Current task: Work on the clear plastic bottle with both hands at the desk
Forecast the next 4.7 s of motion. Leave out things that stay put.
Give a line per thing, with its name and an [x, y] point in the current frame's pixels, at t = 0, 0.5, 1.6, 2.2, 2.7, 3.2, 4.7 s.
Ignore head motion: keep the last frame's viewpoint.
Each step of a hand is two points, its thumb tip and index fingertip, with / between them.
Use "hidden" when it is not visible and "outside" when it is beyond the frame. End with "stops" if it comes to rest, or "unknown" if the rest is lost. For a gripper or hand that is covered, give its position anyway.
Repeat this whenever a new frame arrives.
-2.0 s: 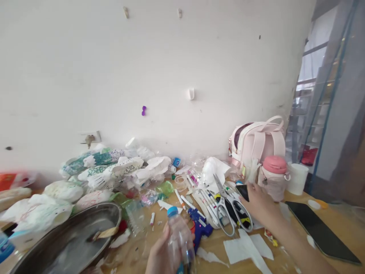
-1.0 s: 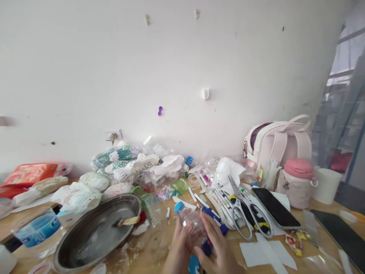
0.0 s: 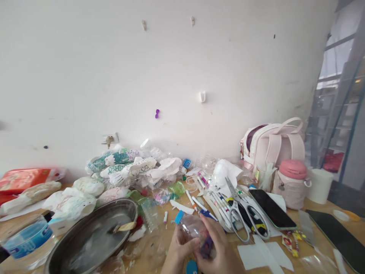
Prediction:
clear plastic bottle with blue cap: [195, 231] [196, 232] [196, 232] [194, 228] [195, 229] [196, 233] [198, 241]
left hand: [200, 237]/[195, 219] [196, 231]/[192, 218] [186, 225]/[188, 219] [180, 222]/[187, 217] [184, 229]/[189, 215] [195, 245]/[193, 219] [200, 259]/[194, 223]
right hand: [202, 245]/[200, 216] [202, 249]/[199, 216] [197, 245]/[209, 213] [203, 232]/[194, 233] [203, 237]/[192, 236] [212, 231]/[199, 245] [216, 224]/[214, 247]

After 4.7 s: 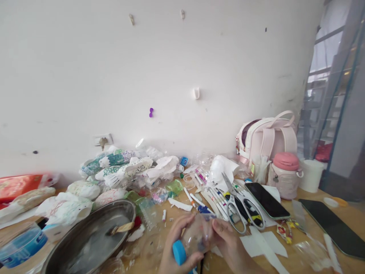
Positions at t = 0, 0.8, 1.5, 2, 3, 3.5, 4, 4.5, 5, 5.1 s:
left hand: [199, 253]/[192, 219] [197, 246]/[195, 218] [201, 243]/[199, 221] [204, 249]/[200, 227] [196, 236]/[196, 238] [199, 239]/[197, 245] [191, 237]/[192, 238] [199, 241]/[197, 222] [205, 253]/[198, 213] [205, 254]/[198, 213]
right hand: [213, 218]/[211, 240] [212, 219]/[212, 238] [207, 223]/[207, 239] [208, 219]/[208, 241] [206, 223]/[209, 246] [204, 229]/[206, 243] [201, 231]/[200, 247] [199, 238]/[197, 242] [203, 229]/[204, 240] [204, 230]/[204, 240]

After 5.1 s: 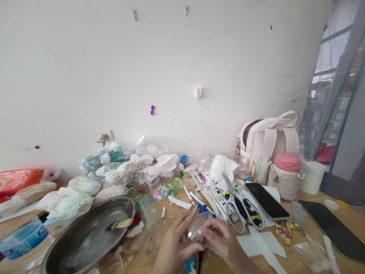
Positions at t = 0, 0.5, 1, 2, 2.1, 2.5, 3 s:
left hand: [203, 252]/[197, 211] [192, 226]/[198, 211] [191, 234]/[195, 214] [194, 241]/[200, 235] [193, 239]/[198, 233] [191, 236]/[194, 227] [198, 244]/[195, 226]
right hand: [203, 228]/[203, 238] [206, 229]/[203, 241] [201, 235]/[194, 239] [201, 242]/[192, 250] [201, 240]/[191, 248] [200, 240]/[193, 240] [204, 225]/[204, 245]

